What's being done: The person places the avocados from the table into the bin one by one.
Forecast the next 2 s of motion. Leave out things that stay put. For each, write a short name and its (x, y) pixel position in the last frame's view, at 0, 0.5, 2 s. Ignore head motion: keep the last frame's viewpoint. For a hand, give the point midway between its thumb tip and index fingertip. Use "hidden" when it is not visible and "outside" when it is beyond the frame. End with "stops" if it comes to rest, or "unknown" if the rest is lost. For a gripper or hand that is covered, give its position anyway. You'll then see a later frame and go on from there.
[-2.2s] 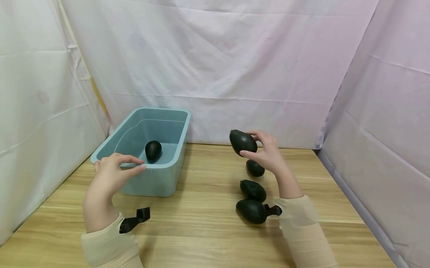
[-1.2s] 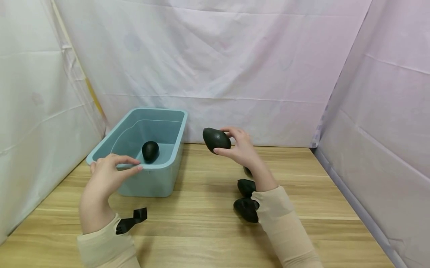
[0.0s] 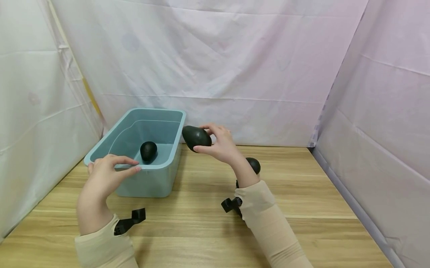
elongated dark green avocado: (196, 138) (191, 138) (173, 140)
right hand: (197, 138) (190, 138) (171, 139)

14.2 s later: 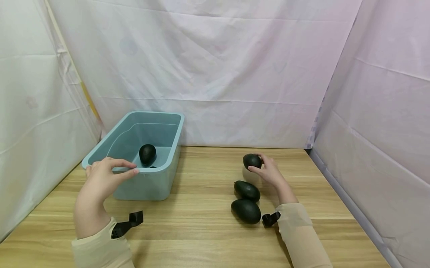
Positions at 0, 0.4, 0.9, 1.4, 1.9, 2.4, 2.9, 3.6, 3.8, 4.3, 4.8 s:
rounded dark green avocado: (253, 162) (254, 161) (255, 159) (253, 157) (247, 155) (238, 151) (228, 149) (211, 142) (206, 141) (195, 141) (184, 140)
right hand: (252, 161) (253, 160) (255, 157) (253, 155) (248, 153) (238, 150) (226, 146) (209, 141) (204, 140) (192, 141) (182, 140)

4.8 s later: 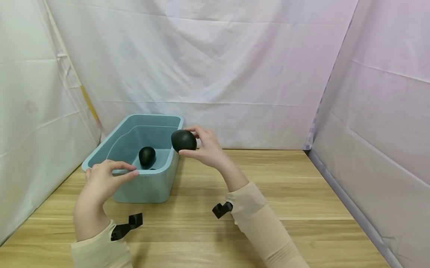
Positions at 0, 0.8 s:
rounded dark green avocado: (184, 141) (168, 142)
right hand: (182, 142) (166, 142)

